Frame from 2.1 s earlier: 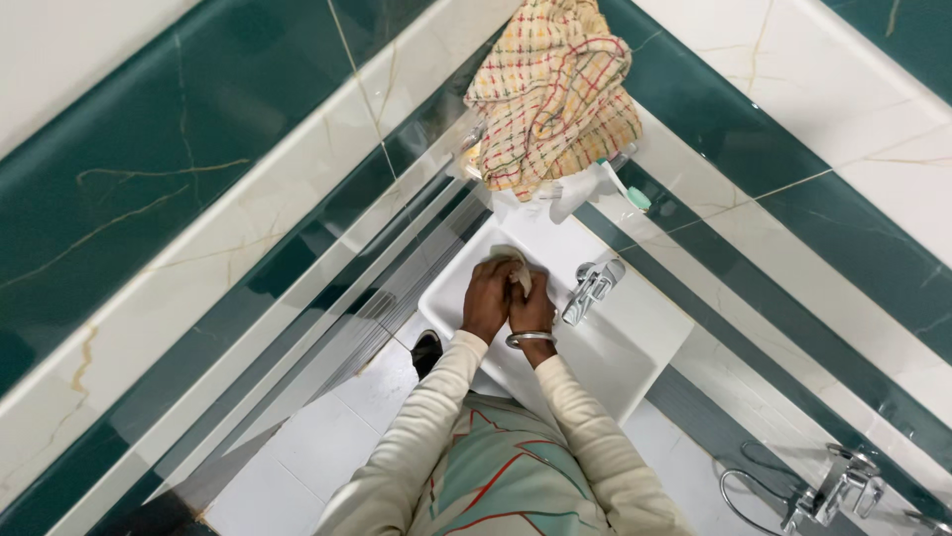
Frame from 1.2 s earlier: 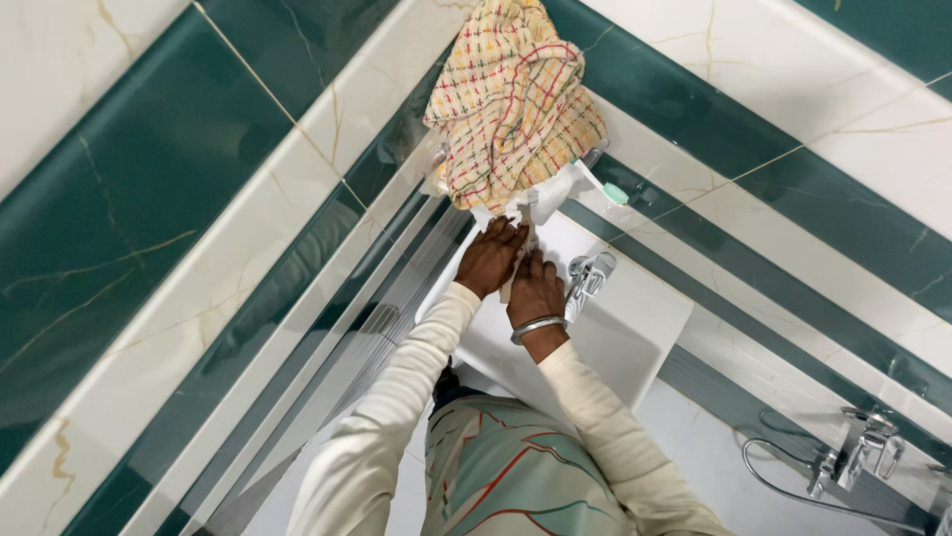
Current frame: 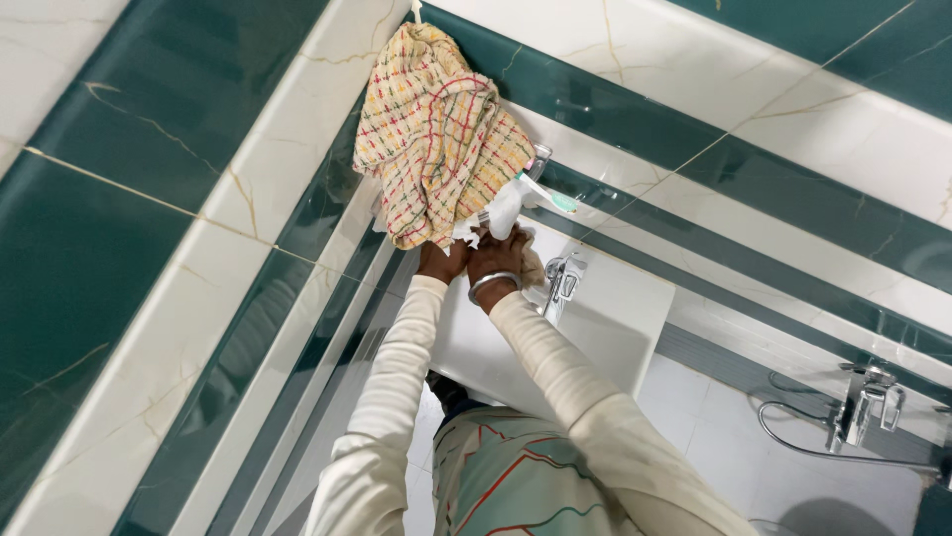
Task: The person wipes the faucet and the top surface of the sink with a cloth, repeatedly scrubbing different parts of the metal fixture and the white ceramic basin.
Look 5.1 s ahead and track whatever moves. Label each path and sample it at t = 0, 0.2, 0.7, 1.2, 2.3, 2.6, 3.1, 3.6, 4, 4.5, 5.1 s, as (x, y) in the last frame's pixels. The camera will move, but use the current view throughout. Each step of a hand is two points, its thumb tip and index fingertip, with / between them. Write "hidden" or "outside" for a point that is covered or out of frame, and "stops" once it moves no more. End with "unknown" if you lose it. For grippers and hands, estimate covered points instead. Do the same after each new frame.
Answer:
small beige cleaning cloth: (528, 264) (529, 255) (538, 230) (538, 256) (492, 341) (563, 396) (611, 256) (575, 241) (591, 278) (578, 267) (596, 272)
left hand: (467, 234)/(466, 223) (465, 239)/(461, 227) (514, 254)/(526, 222) (476, 256)/(473, 245) (486, 347)/(487, 315) (554, 393)/(557, 365) (600, 249)/(600, 230) (561, 238)/(556, 229) (578, 260)/(583, 256) (548, 264)/(558, 254) (560, 310)/(565, 290)
right hand: (473, 250)/(491, 226) (478, 252)/(478, 243) (517, 269)/(524, 249) (492, 252)/(499, 223) (493, 352)/(495, 318) (576, 399)/(560, 374) (637, 279)/(632, 249) (602, 244)/(583, 244) (602, 302)/(593, 276) (588, 288)/(583, 273) (606, 288)/(603, 270)

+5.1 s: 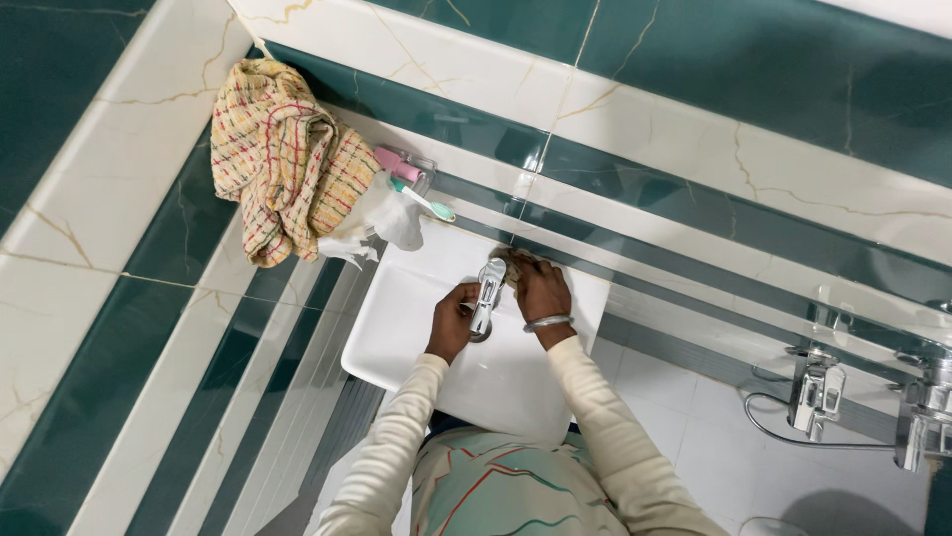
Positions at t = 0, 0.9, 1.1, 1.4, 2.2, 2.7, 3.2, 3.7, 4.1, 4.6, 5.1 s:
small beige cleaning cloth: (515, 266) (512, 287) (539, 304) (556, 299) (593, 310) (585, 327) (563, 350) (566, 358) (547, 392) (485, 403) (425, 320)
left hand: (483, 309)/(485, 288) (524, 331)/(501, 305) (536, 332)/(520, 294) (546, 325)/(546, 312) (582, 324)/(595, 302) (571, 343)/(577, 325) (543, 357)/(555, 347) (559, 368)/(558, 359) (536, 394)/(538, 379) (477, 394)/(469, 389) (409, 308)/(416, 302)
right hand: (526, 281)/(522, 263) (519, 276)/(507, 264) (545, 300)/(534, 290) (566, 305)/(564, 284) (608, 312)/(599, 292) (601, 322)/(595, 307) (577, 371)/(578, 348) (572, 365)/(575, 350) (556, 403)/(565, 388) (484, 405)/(500, 409) (434, 328)/(433, 302)

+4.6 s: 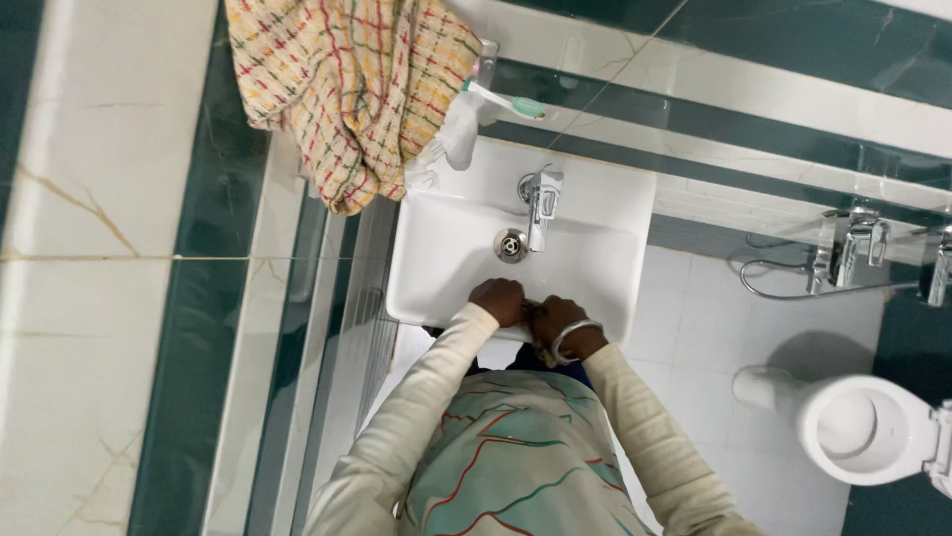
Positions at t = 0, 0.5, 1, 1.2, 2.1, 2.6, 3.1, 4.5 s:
small beige cleaning cloth: (534, 316) (461, 240) (448, 287) (466, 310) (583, 251) (524, 253) (523, 265) (409, 304)
left hand: (526, 308)/(514, 305) (444, 228)/(450, 222) (435, 297)/(435, 283) (454, 322)/(454, 302) (572, 258)/(576, 239) (514, 248)/(513, 235) (504, 267)/(497, 261) (399, 319)/(389, 298)
right hand: (535, 317)/(549, 319) (470, 248)/(465, 221) (459, 288)/(445, 275) (475, 310)/(458, 298) (597, 262)/(598, 236) (536, 255)/(534, 237) (536, 276)/(521, 259) (427, 297)/(410, 282)

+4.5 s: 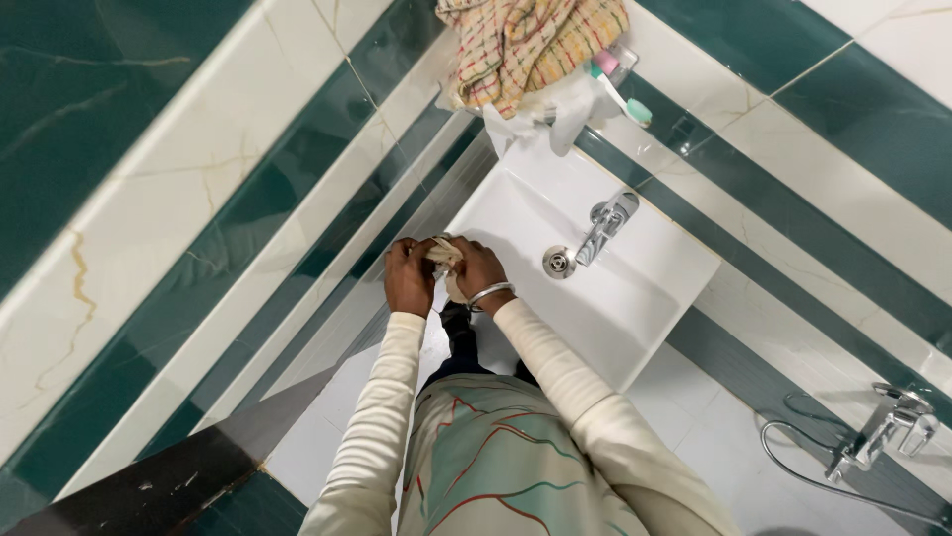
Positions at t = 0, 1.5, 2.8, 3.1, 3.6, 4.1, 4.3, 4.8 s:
small beige cleaning cloth: (443, 259) (590, 385) (548, 263) (566, 265) (600, 266) (619, 215) (627, 197) (625, 202)
left hand: (429, 265)/(432, 242) (578, 374)/(587, 364) (544, 268)/(561, 243) (549, 276)/(558, 255) (574, 264)/(570, 254) (623, 196)/(622, 166) (617, 201)/(626, 172) (623, 193)/(624, 167)
right hand: (460, 265)/(454, 244) (598, 409)/(608, 378) (531, 291)/(558, 251) (585, 284)/(591, 267) (620, 259)/(627, 250) (641, 205)/(677, 195) (617, 215)/(625, 189) (629, 196)/(638, 177)

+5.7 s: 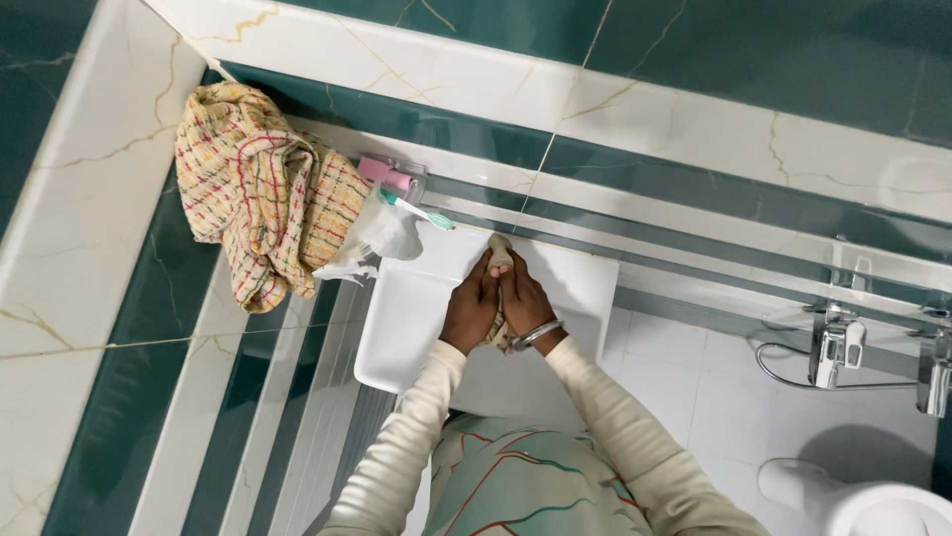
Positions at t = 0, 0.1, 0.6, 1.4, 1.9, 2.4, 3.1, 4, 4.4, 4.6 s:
small beige cleaning cloth: (500, 287) (502, 300) (502, 301) (503, 297) (501, 294) (499, 301) stops
left hand: (493, 273)/(488, 253) (500, 256)/(498, 239) (499, 278)/(495, 245) (499, 258)/(492, 260) (491, 246)/(493, 261) (500, 248)/(508, 264) (502, 259)/(498, 270) (505, 253)/(507, 265) (502, 255)/(491, 277) (499, 268)/(501, 255)

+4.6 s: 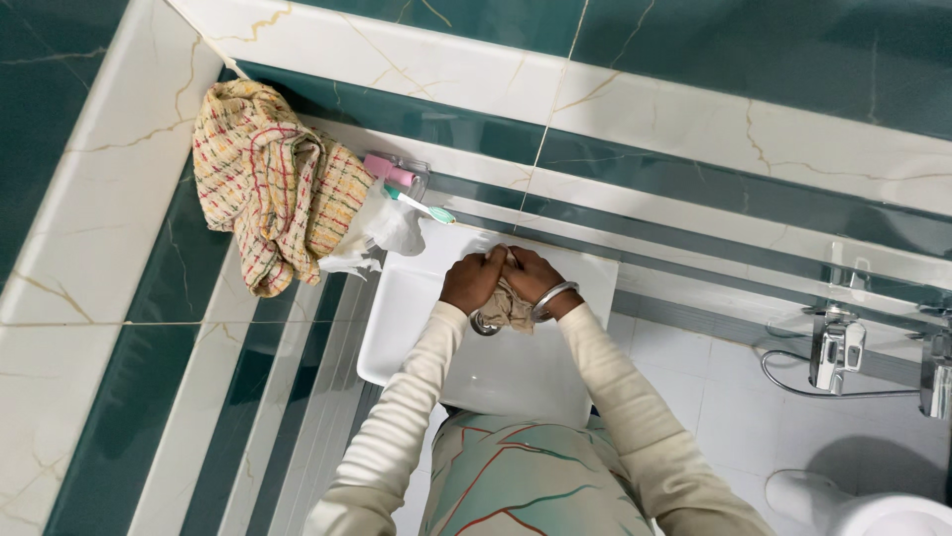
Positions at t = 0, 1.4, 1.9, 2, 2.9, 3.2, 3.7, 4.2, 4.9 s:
small beige cleaning cloth: (504, 302) (508, 265) (502, 278) (502, 287) (499, 304) (502, 324) (502, 332) (503, 327) (503, 324)
left hand: (499, 264)/(501, 252) (499, 279)/(494, 265) (497, 291)/(490, 270) (496, 309)/(489, 284) (489, 307)/(487, 280) (492, 331)/(490, 302) (495, 321)/(490, 310) (488, 282)/(483, 269) (488, 291)/(482, 281)
right hand: (501, 261)/(503, 253) (506, 290)/(508, 258) (502, 305)/(505, 269) (503, 321)/(506, 283) (502, 317)/(510, 281) (505, 338)/(502, 318) (498, 325)/(504, 316) (505, 292)/(509, 284) (505, 289)/(505, 282)

